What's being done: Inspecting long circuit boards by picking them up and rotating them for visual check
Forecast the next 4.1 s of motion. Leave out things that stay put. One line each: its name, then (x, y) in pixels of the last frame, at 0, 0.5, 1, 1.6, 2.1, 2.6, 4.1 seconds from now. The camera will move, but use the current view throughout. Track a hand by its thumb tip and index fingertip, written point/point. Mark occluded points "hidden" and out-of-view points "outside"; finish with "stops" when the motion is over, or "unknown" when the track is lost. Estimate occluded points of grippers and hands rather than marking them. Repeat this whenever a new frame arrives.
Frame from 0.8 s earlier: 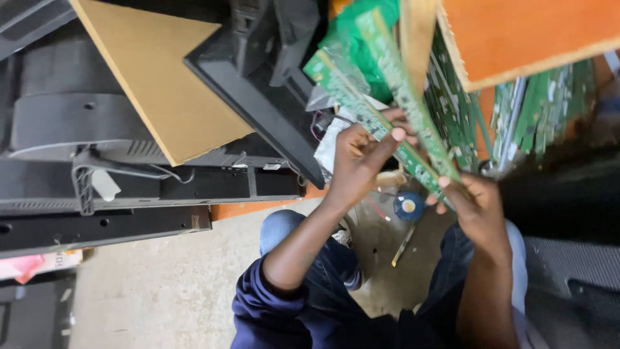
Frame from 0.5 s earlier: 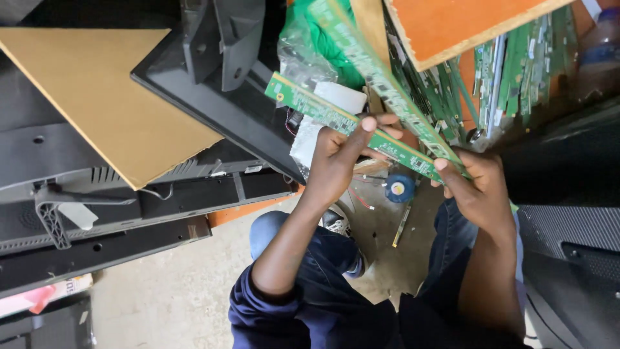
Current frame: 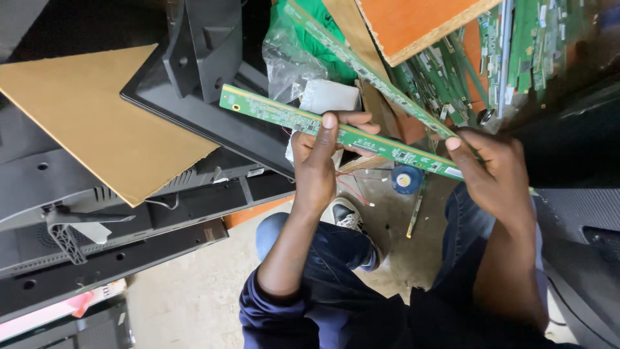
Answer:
long green circuit board with white labels: (376, 145) (314, 155) (296, 161) (293, 162) (289, 159) (283, 157) (282, 159)
long green circuit board: (399, 98) (425, 103) (439, 111) (433, 108) (424, 102) (414, 96) hidden
left hand: (331, 116)/(369, 123) (229, 140)/(268, 143) (189, 151)/(228, 154) (183, 151)/(221, 148) (180, 148)/(216, 149) (177, 149)/(214, 151) (241, 135)/(285, 154)
right hand: (450, 139)/(458, 163) (465, 137)/(461, 127) (462, 135)/(453, 129) (458, 138)/(450, 148) (453, 136)/(442, 139) (443, 122)/(446, 131) (487, 56)/(521, 19)

